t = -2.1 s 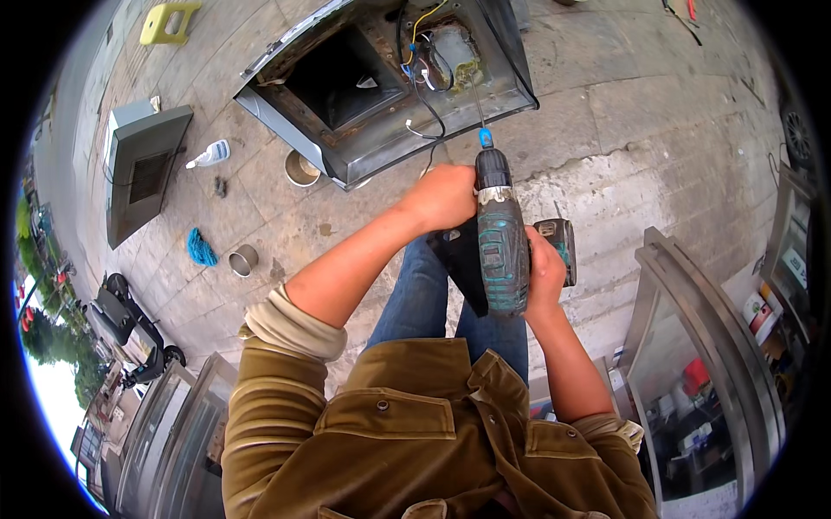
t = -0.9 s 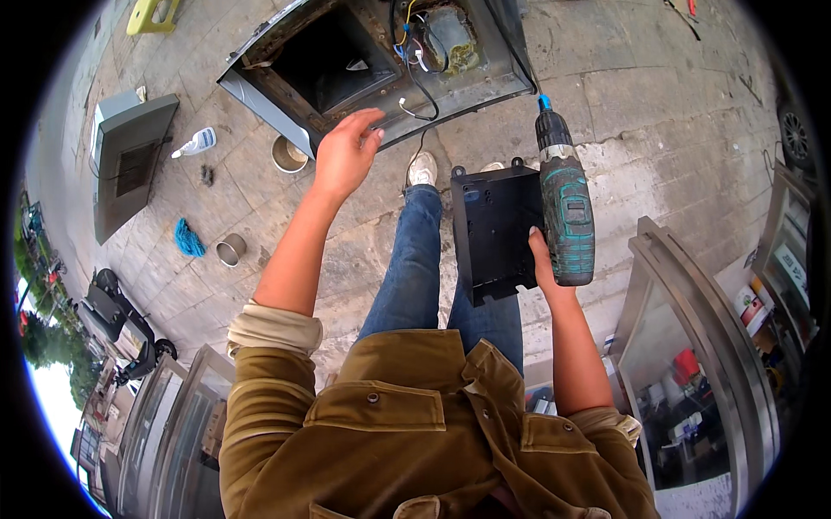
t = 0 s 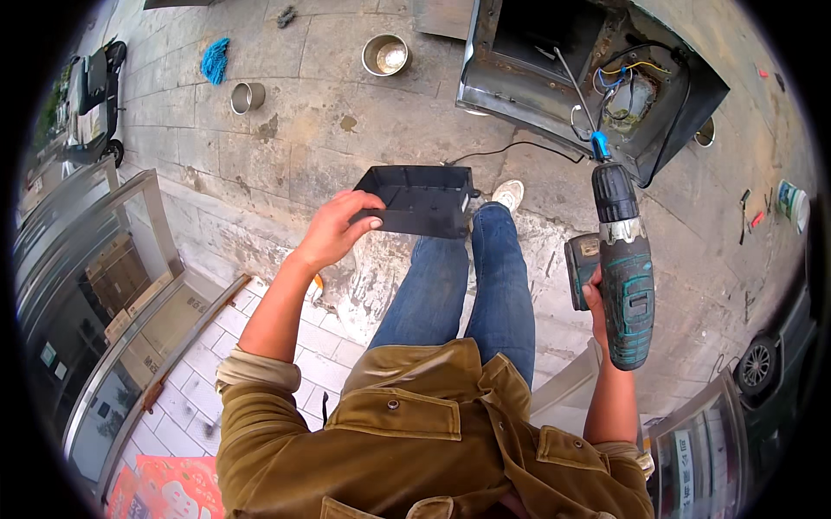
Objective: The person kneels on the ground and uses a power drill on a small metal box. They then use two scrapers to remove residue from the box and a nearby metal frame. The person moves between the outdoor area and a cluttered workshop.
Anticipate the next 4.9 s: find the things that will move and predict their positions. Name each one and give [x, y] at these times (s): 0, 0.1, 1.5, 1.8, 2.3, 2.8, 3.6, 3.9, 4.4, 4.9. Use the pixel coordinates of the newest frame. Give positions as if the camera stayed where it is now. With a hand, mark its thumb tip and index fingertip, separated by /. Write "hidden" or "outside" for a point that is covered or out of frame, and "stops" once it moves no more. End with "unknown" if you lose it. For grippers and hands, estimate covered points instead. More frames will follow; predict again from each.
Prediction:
teal and black cordless drill: [625, 272] [613, 274] [509, 187] [488, 187] [480, 188] [479, 176] [465, 157] [459, 163] [495, 155] [463, 163]
black rectangular box cover: [415, 201] [385, 183] [396, 154] [394, 149] [409, 145] [403, 147] [386, 153] [388, 149] [383, 150] [356, 164]
left hand: [363, 206]/[365, 193] [352, 197]/[356, 186] [384, 159]/[394, 159] [382, 160]/[390, 158] [392, 159]/[401, 159] [390, 159]/[400, 159] [412, 165]/[405, 163] [414, 166]/[406, 164] [401, 161]/[401, 162] [349, 183]/[354, 178]
right hand: [584, 286]/[593, 278] [579, 284]/[588, 274] [490, 207]/[496, 193] [472, 208]/[475, 194] [469, 208]/[470, 193] [469, 197]/[468, 185] [465, 182]/[470, 171] [459, 180]/[462, 173] [488, 181]/[492, 161] [455, 188]/[459, 166]

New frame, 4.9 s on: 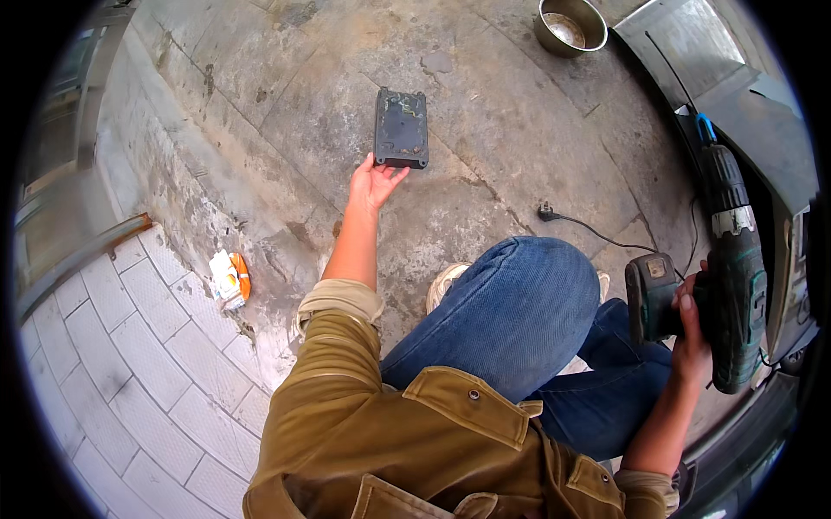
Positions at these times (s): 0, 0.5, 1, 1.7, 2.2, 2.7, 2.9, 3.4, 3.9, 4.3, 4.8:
teal and black cordless drill: [735, 272] [731, 274] [729, 272] [729, 277] [727, 282] [720, 275] [722, 277] [723, 280] [712, 275] stops
black rectangular box cover: [401, 128] [402, 119] [397, 120] [366, 96] [389, 116] [382, 131] [399, 128] [407, 198] [408, 207] [409, 177] [415, 223]
left hand: [371, 153]/[384, 149] [376, 155]/[386, 148] [371, 151]/[383, 145] [356, 134]/[361, 126] [366, 146]/[369, 140] [350, 142]/[365, 139] [371, 161]/[376, 158] [374, 215]/[380, 213] [383, 224]/[389, 220] [376, 196]/[389, 199] [395, 229]/[398, 227]
right hand: [683, 296]/[706, 264] [680, 295]/[702, 263] [678, 297]/[699, 266] [680, 300]/[700, 270] [679, 303]/[701, 272] [677, 300]/[695, 270] [682, 299]/[699, 270] [680, 301]/[695, 276] [675, 299]/[692, 277] [673, 300]/[690, 283] [676, 295]/[696, 275]

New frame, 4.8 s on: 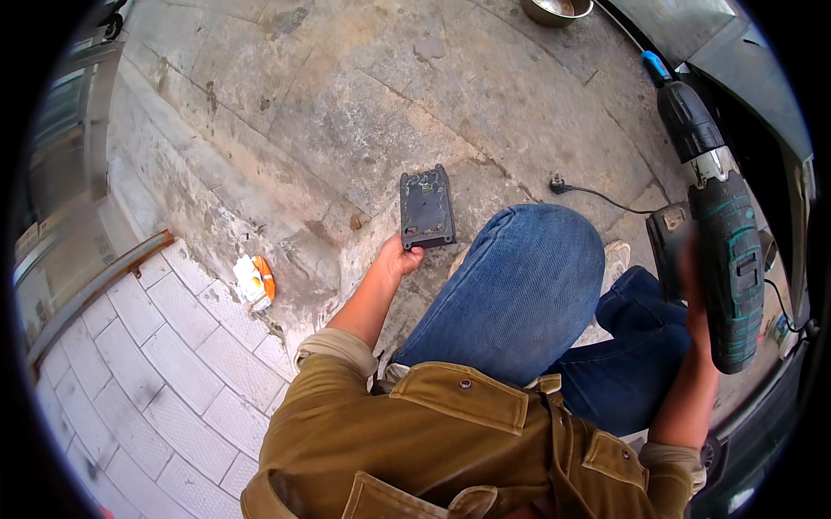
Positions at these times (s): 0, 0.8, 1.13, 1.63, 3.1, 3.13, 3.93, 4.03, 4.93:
teal and black cordless drill: [723, 234] [720, 232] [731, 224] [721, 230] [753, 266] [753, 264] [765, 269] [744, 252] [704, 230]
black rectangular box cover: [427, 208] [416, 203] [415, 171] [429, 215] [395, 133] [392, 131] [398, 194] [394, 173] [435, 148]
left hand: [408, 215]/[410, 213] [405, 209]/[412, 205] [394, 193]/[398, 193] [406, 213]/[412, 218] [368, 151]/[383, 154] [367, 149]/[381, 151] [385, 201]/[393, 205] [381, 192]/[390, 195] [403, 152]/[410, 159]
right hand: [690, 254]/[710, 231] [695, 256]/[704, 230] [688, 262]/[697, 237] [695, 255]/[703, 232] [665, 262]/[681, 216] [664, 262]/[680, 215] [668, 262]/[687, 224] [658, 253]/[675, 214] [670, 261]/[683, 234]

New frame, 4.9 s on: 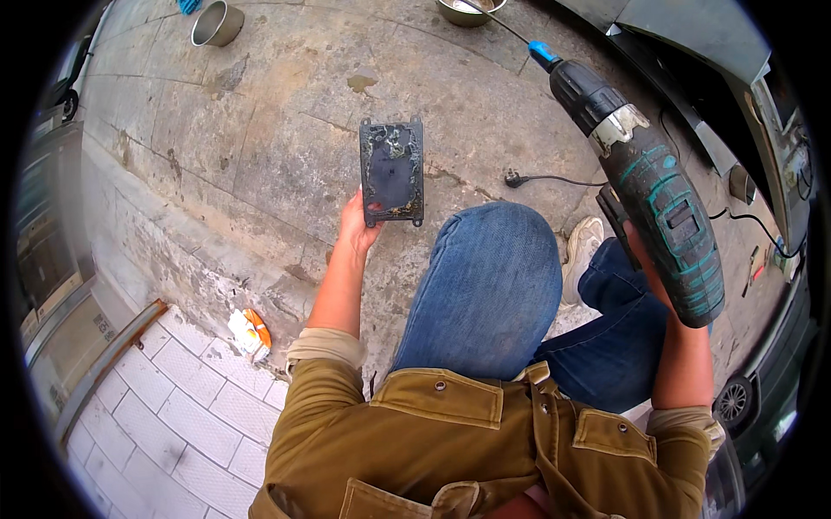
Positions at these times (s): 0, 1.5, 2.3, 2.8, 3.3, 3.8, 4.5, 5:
teal and black cordless drill: [652, 195] [668, 213] [525, 100] [600, 124] [657, 136] stops
black rectangular box cover: [392, 171] [439, 100] stops
left hand: [360, 184]/[368, 189] [441, 79]/[449, 84] [531, 104]/[523, 93] [597, 148]/[591, 107] [797, 337]/[802, 309] unknown
right hand: [632, 231]/[640, 200] [651, 237]/[656, 208] [666, 267]/[679, 224] [681, 233]/[684, 213] [715, 467]/[727, 450] [774, 429]/[780, 417] [714, 441]/[711, 438] [744, 418]/[738, 416]

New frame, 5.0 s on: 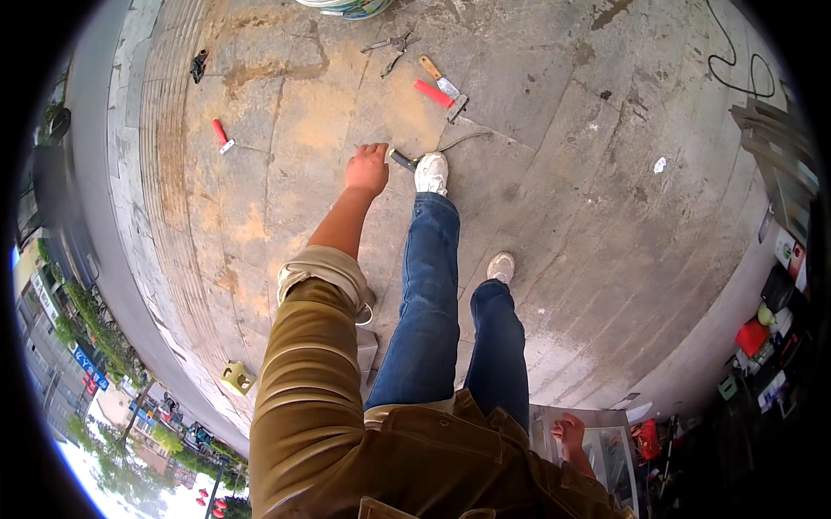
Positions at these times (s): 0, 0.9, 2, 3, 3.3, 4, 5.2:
red-handled wide scraper: [439, 97] [432, 109] [404, 117] [369, 485] [395, 517] outside outside
wooden-handled putty knife: [439, 77] [439, 77] [427, 118] [354, 476] outside outside outside
left hand: [383, 165]/[385, 146] [419, 123]/[413, 115] [420, 142]/[405, 136] [383, 489]/[376, 483] [407, 516]/outside outside outside
right hand: [560, 423]/[561, 415] [501, 468]/[497, 466] [560, 436]/[557, 433] [375, 477]/[368, 466] [374, 518]/[365, 512] outside outside

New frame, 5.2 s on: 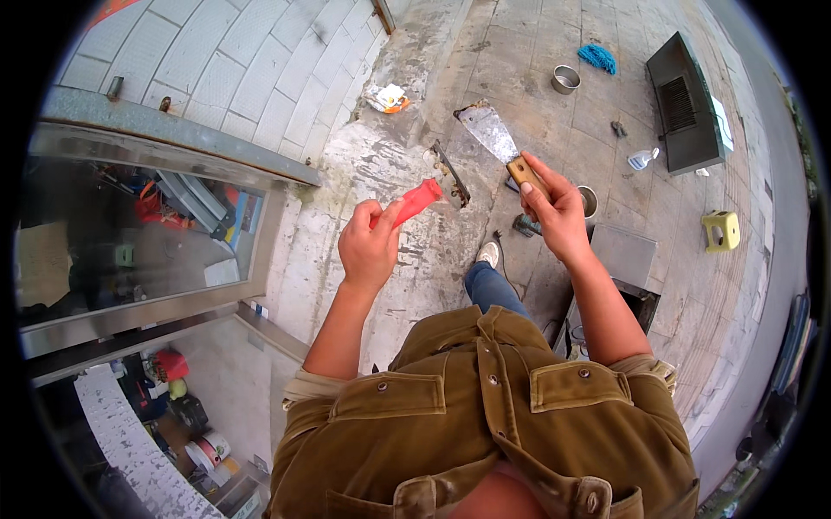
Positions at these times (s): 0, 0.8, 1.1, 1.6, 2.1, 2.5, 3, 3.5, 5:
red-handled wide scraper: [419, 199] [445, 67] [437, 42] [395, 26] [406, 30] [434, 44] [442, 50] [395, 42] [393, 120]
wooden-handled putty knife: [509, 157] [482, 58] [462, 37] [487, 57] [492, 37] [479, 34] [478, 45] [502, 64] [504, 137]
left hand: [393, 227]/[400, 201] [437, 96]/[432, 69] [429, 65]/[424, 47] [388, 47]/[384, 30] [394, 59]/[393, 35] [428, 76]/[424, 48] [434, 76]/[430, 53] [388, 60]/[384, 41] [389, 133]/[393, 121]
right hand: [523, 188]/[521, 159] [493, 82]/[499, 62] [470, 60]/[477, 42] [496, 73]/[498, 67] [510, 57]/[512, 37] [495, 61]/[498, 41] [498, 70]/[497, 49] [512, 83]/[516, 71] [503, 145]/[510, 143]

